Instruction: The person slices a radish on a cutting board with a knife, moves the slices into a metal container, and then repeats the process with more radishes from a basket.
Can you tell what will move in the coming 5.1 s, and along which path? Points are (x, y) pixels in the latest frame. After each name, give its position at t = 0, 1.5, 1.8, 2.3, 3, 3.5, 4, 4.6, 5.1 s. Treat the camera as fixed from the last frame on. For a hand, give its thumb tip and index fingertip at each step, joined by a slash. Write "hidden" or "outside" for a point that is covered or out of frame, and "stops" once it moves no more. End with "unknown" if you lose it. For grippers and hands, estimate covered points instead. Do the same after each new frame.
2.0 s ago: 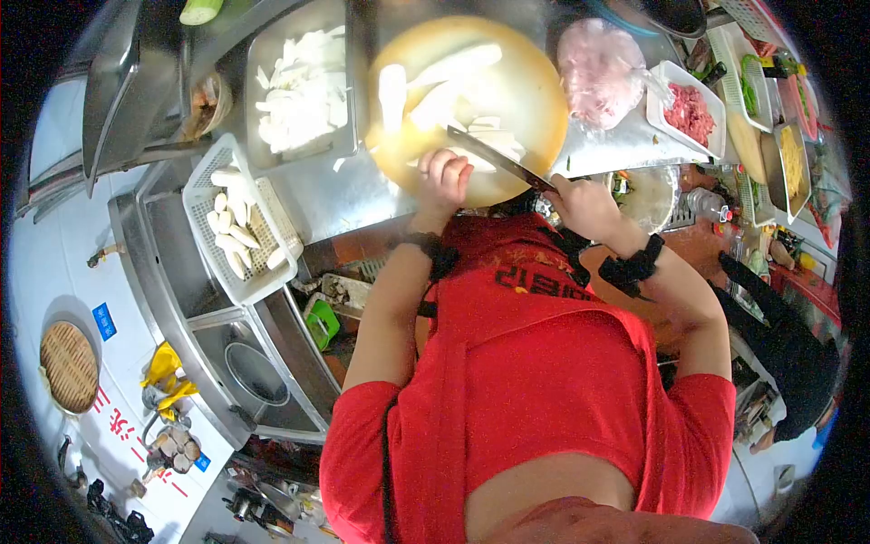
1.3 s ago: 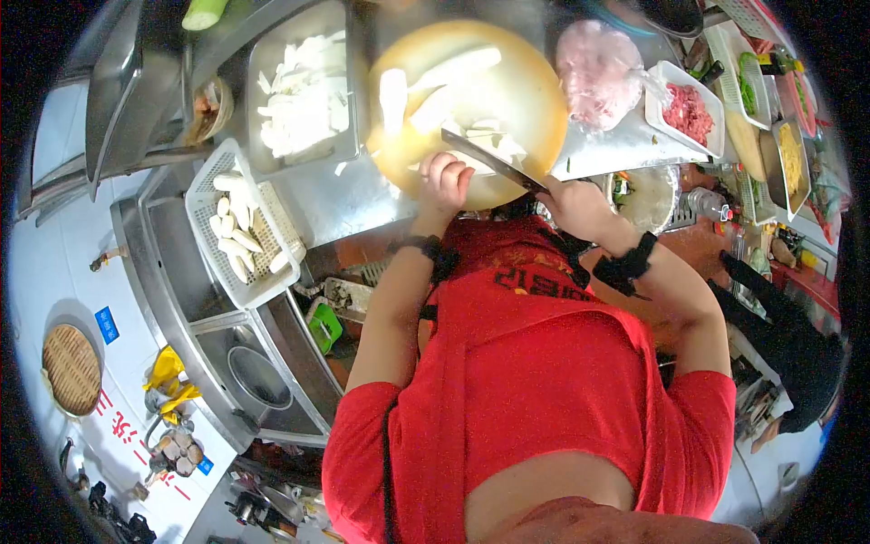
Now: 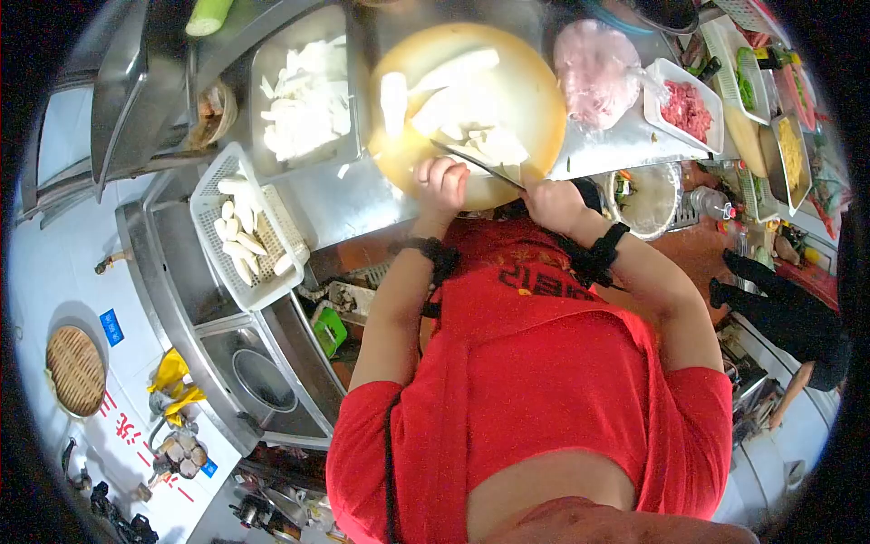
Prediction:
steel cleaver: (481, 166) (475, 103) (388, 82) (396, 91) (394, 112) (520, 163) (514, 157) (495, 163) (497, 165)
tapered white radish piece: (455, 163) hidden (405, 160) (405, 160) (405, 160) (417, 141) (464, 163) stops
bunch of white radish slices: (498, 144) (416, 100) (316, 89) (307, 86) (303, 88) hidden hidden hidden hidden
left hand: (467, 171)/(462, 168) (442, 112)/(399, 79) (337, 78)/(286, 67) (339, 89)/(304, 65) (288, 131)/(260, 119) (428, 155)/(404, 135) (460, 173)/(460, 165) stops
right hand: (524, 198)/(532, 186) (530, 134)/(514, 106) (442, 98)/(432, 80) (446, 102)/(433, 88) (470, 126)/(451, 102) (566, 197)/(566, 184) (556, 196)/(564, 191) (544, 198)/(555, 192) (549, 200)/(557, 189)

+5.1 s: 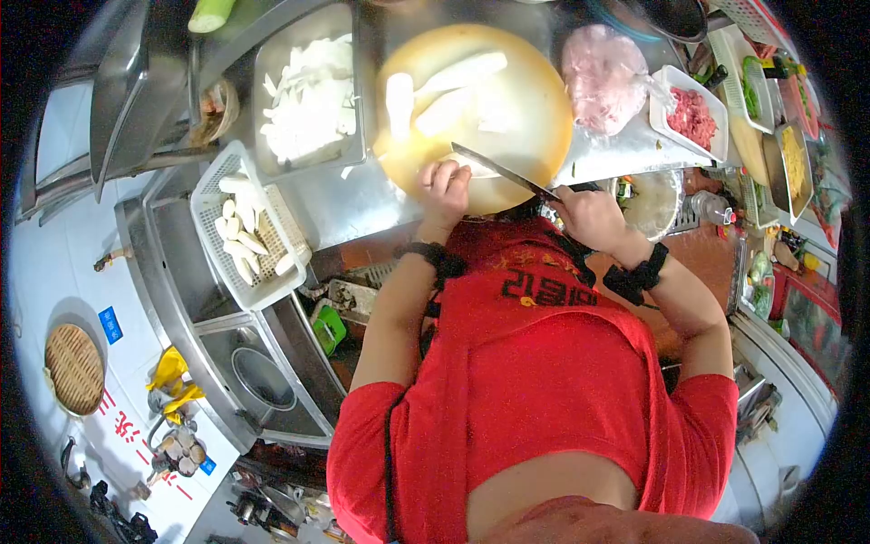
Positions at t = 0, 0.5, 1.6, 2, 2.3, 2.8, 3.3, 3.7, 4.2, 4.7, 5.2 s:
steel cleaver: (503, 170) (497, 169) (495, 173) (496, 172) (485, 169) (491, 169) (490, 171) (482, 167) stops
right hand: (555, 207)/(563, 196) (546, 206)/(553, 195) (538, 208)/(548, 199) (544, 210)/(552, 200) (530, 200)/(540, 190) (537, 206)/(546, 196) (541, 206)/(548, 194) (529, 200)/(537, 193) (527, 203)/(536, 193) (539, 207)/(549, 196) (528, 196)/(538, 188)

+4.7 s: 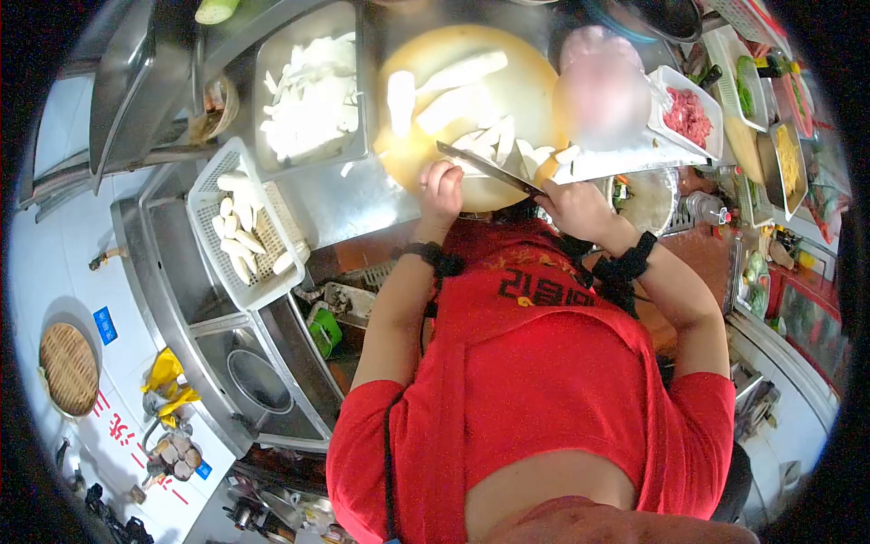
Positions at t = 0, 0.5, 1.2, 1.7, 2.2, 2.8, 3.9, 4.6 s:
steel cleaver: (489, 169) (484, 166) (480, 169) (491, 172) (471, 165) (597, 160) (552, 156) (391, 81)
tapered white radish piece: (462, 167) (463, 167) (461, 168) (462, 168) (460, 169) (424, 139) stops
bunch of white radish slices: (492, 141) (492, 141) (492, 141) (492, 141) (492, 141) (504, 142) (506, 139) (304, 90)
left hand: (460, 173)/(458, 171) (457, 173)/(459, 171) (458, 172)/(460, 171) (457, 171)/(459, 170) (468, 175)/(459, 169) (486, 166)/(477, 146) (514, 150)/(496, 120) (376, 72)/(340, 50)
right hand: (540, 203)/(549, 192) (528, 193)/(538, 185) (524, 201)/(532, 192) (541, 206)/(549, 193) (514, 196)/(525, 189) (646, 203)/(644, 181) (588, 196)/(581, 169) (432, 96)/(416, 85)

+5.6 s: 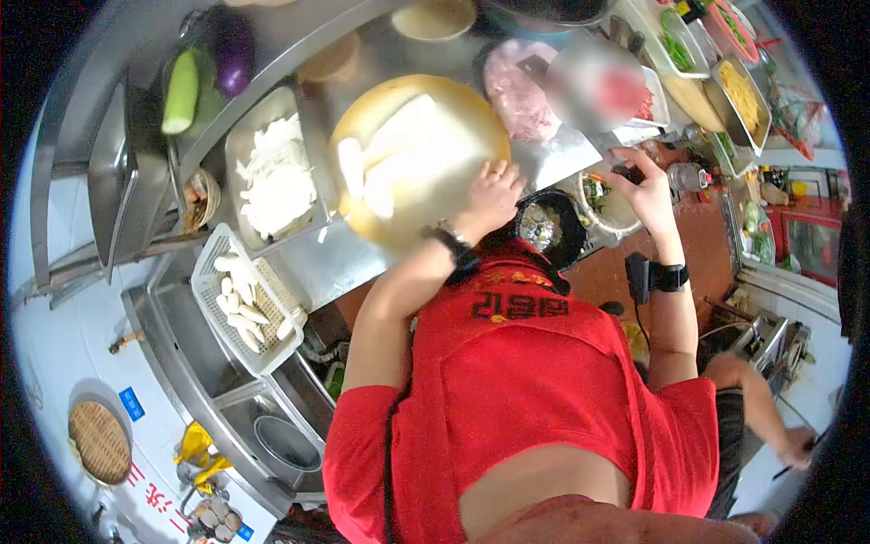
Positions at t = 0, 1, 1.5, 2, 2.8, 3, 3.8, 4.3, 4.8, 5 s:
steel cleaver: (578, 116) (572, 135) (535, 156) (473, 182) (473, 186) (473, 186) (454, 201) (450, 202) stops
tapered white radish piece: (379, 192) (379, 192) (379, 192) (377, 196) (417, 205) (418, 207) (431, 208) stops
peeled white radish length: (401, 163) (403, 143) (406, 141) (395, 170) stops
left hand: (516, 197)/(522, 179) (433, 146)/(416, 133) (426, 143)/(415, 139) (385, 204)/(365, 190) (425, 212)/(410, 193) (423, 218)/(409, 200) (417, 218)/(418, 213) stops
right hand: (610, 180)/(617, 155) (603, 208)/(609, 185) (576, 216)/(579, 193) (521, 220)/(518, 200) (517, 215)/(520, 208) (513, 217)/(520, 211) (512, 221)/(515, 211) (497, 222)/(501, 211) (490, 225)/(494, 216) (490, 221)/(496, 214)

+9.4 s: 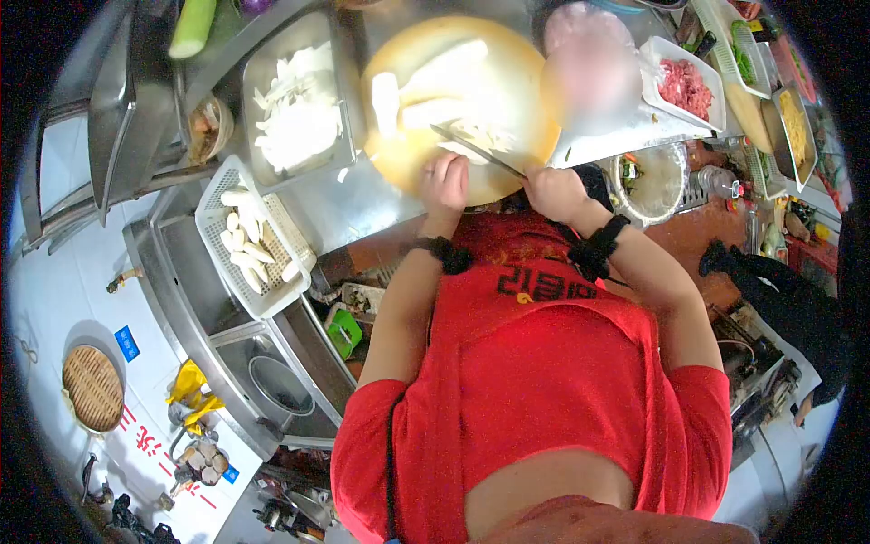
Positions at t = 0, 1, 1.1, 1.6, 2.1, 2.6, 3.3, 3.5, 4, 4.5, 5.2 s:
steel cleaver: (478, 151) (503, 138) (509, 130) (496, 151) (494, 156) (491, 155) (488, 156) (494, 159) (489, 157) (491, 161) (543, 118)
tapered white radish piece: (462, 152) (467, 149) (450, 143) (476, 159) (483, 160) (483, 159) (479, 159) (480, 159) (478, 160) (478, 161) (471, 140)
left hand: (466, 165)/(464, 160) (458, 157)/(455, 141) (453, 155)/(450, 137) (470, 163)/(465, 156) (477, 168)/(476, 164) (475, 167)/(474, 163) (477, 166)/(475, 162) (477, 169)/(475, 163) (476, 168)/(475, 163) (475, 168)/(474, 164) (497, 167)/(479, 135)
right hand: (521, 182)/(535, 180) (544, 174)/(554, 169) (548, 171)/(558, 166) (538, 187)/(548, 179) (539, 189)/(546, 182) (540, 187)/(547, 180) (535, 187)/(543, 178) (544, 194)/(550, 181) (537, 190)/(544, 180) (541, 190)/(551, 186) (607, 163)/(607, 141)

